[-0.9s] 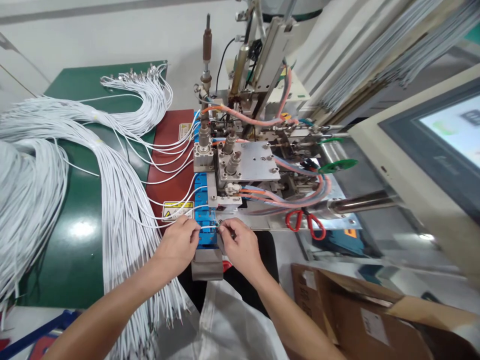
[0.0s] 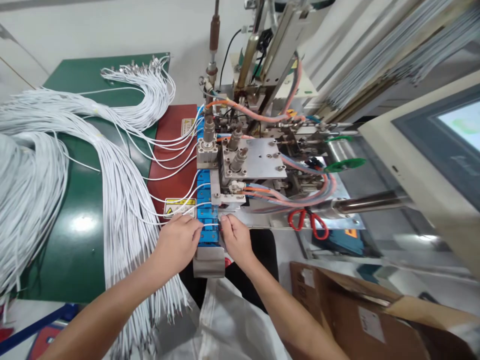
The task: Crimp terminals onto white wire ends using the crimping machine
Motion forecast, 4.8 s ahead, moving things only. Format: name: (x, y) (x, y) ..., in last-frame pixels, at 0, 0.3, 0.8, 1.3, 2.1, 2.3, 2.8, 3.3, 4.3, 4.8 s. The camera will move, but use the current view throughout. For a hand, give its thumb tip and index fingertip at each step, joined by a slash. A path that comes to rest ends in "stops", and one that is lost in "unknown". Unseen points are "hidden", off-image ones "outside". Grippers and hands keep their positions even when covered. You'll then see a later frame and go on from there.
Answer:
white cable: (208, 225) (200, 214) (198, 209) stops
white cable: hidden hidden (215, 253) (223, 246) (220, 239) (219, 238) (218, 241) (215, 237) (214, 232) (210, 224)
left hand: (199, 226)/(204, 229) (194, 244)/(204, 234) (202, 254)/(206, 253) (220, 246)/(226, 246) (214, 239)/(219, 242) (213, 240)/(215, 241) (212, 241)/(216, 242) (212, 236)/(211, 238) (206, 236)/(212, 227) (198, 225)/(205, 227)
right hand: (223, 217)/(227, 233) (244, 214)/(237, 224) (248, 237)/(232, 240) (232, 238)/(228, 247) (227, 236)/(223, 241) (225, 236)/(222, 241) (226, 236)/(225, 243) (221, 237)/(218, 244) (228, 228)/(225, 233) (224, 223)/(224, 230)

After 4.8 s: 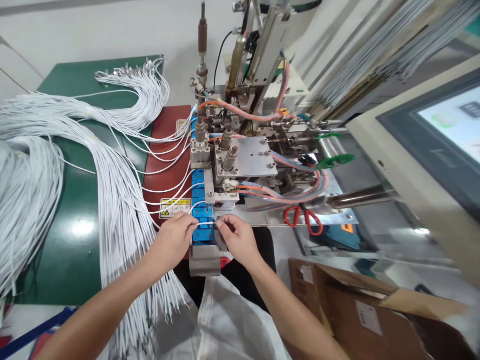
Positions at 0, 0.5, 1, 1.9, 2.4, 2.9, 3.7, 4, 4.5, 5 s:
white cable: (205, 223) (204, 224) (205, 224) (192, 207) stops
white cable: hidden hidden hidden (215, 244) (217, 239) (212, 236) stops
left hand: (194, 225)/(200, 227) (194, 224)/(201, 227) (192, 230)/(198, 227) (205, 245)/(211, 237) (212, 241)/(219, 242) (210, 238)/(212, 241) (208, 239)/(210, 242) (209, 237)/(211, 240) (208, 235)/(209, 238) (210, 242)/(212, 246)
right hand: (218, 222)/(219, 229) (216, 217)/(219, 228) (218, 215)/(221, 230) (235, 241)/(228, 242) (225, 238)/(221, 240) (220, 236)/(217, 240) (219, 234)/(218, 243) (219, 235)/(217, 242) (216, 233)/(215, 235) (219, 236)/(215, 242)

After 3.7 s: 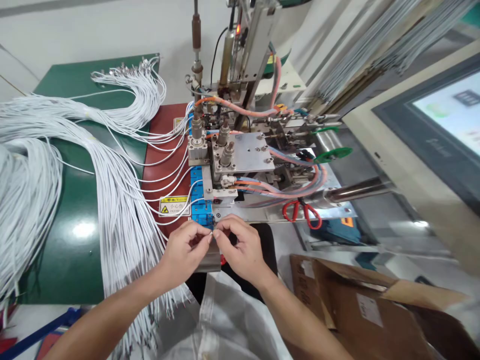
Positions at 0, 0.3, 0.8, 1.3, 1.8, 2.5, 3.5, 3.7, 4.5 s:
white cable: (211, 233) (210, 230) (209, 230) (209, 233) (207, 225) (204, 221) (203, 221) (202, 220) (190, 204)
left hand: (208, 235)/(209, 238) (208, 233)/(210, 236) (207, 231)/(209, 234) (209, 238)/(212, 242) (206, 234)/(210, 218) (193, 222)/(201, 222) (190, 224)/(199, 224) (189, 227)/(199, 222) (197, 240)/(205, 235)
right hand: (218, 229)/(217, 238) (218, 230)/(216, 238) (215, 229)/(214, 231) (217, 232)/(214, 237) (215, 228)/(215, 232) (220, 221)/(217, 225) (217, 212)/(221, 228) (221, 210)/(223, 224) (245, 231)/(231, 235)

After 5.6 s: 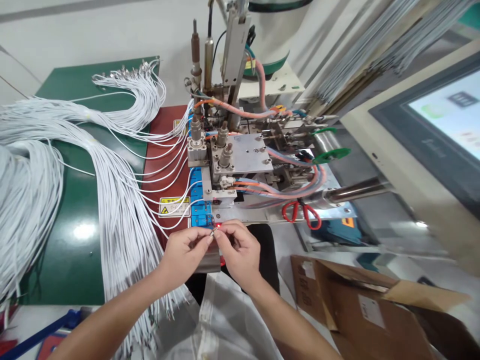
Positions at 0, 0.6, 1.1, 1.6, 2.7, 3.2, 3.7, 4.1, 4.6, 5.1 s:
white cable: (211, 232) (208, 228) (208, 228) (209, 239) (205, 221) (205, 223) (204, 222) (203, 221) (203, 221) (199, 211)
left hand: (211, 237)/(216, 241) (206, 233)/(209, 237) (206, 232)/(208, 236) (206, 242)/(210, 250) (194, 223)/(202, 223) (195, 225)/(203, 225) (193, 223)/(201, 223) (190, 221)/(198, 222) (188, 224)/(197, 224) (187, 228)/(198, 216)
right hand: (218, 231)/(217, 237) (215, 228)/(212, 236) (215, 228)/(213, 234) (214, 237)/(214, 244) (219, 221)/(218, 227) (220, 223)/(218, 225) (219, 222)/(217, 226) (219, 221)/(217, 224) (217, 213)/(220, 228) (232, 209)/(227, 222)

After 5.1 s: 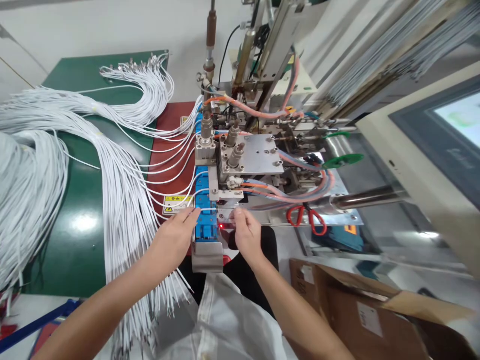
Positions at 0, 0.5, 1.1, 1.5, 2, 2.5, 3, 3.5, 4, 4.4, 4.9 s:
white cable: (204, 210) (196, 203) stops
white cable: hidden (210, 262) (222, 235) (217, 229) (216, 230) (214, 225) (213, 226) (211, 228) (213, 227) (214, 223) (214, 222)
left hand: (191, 227)/(202, 215) (197, 257)/(196, 261) (218, 238)/(227, 233) (213, 232)/(220, 238) (213, 231)/(217, 234) (211, 228)/(211, 231) (211, 230)/(211, 232) (206, 230)/(209, 231) (211, 228)/(210, 230) (213, 229)/(214, 221) (214, 229)/(216, 223)
right hand: (238, 210)/(232, 223) (241, 218)/(232, 233) (231, 231)/(226, 233) (223, 228)/(220, 231) (223, 229)/(220, 232) (220, 226)/(217, 230) (218, 225)/(218, 230) (218, 225)/(215, 231) (219, 227)/(216, 235) (220, 224)/(218, 227) (220, 223)/(220, 225)

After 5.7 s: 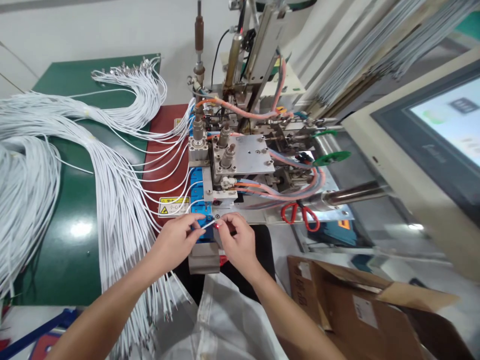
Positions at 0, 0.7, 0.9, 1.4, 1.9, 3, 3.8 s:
white cable: (208, 225) (202, 221) (203, 222) (203, 221) (191, 206) stops
left hand: (202, 229)/(208, 218) (192, 222)/(199, 225) (193, 222)/(199, 225) (192, 226)/(199, 225) (178, 272)/(172, 280) (211, 235)/(215, 237) (207, 240)/(211, 246)
right hand: (219, 223)/(218, 227) (217, 221)/(219, 226) (219, 216)/(219, 225) (221, 211)/(221, 225) (241, 211)/(233, 225) (221, 231)/(219, 236) (216, 236)/(217, 244)

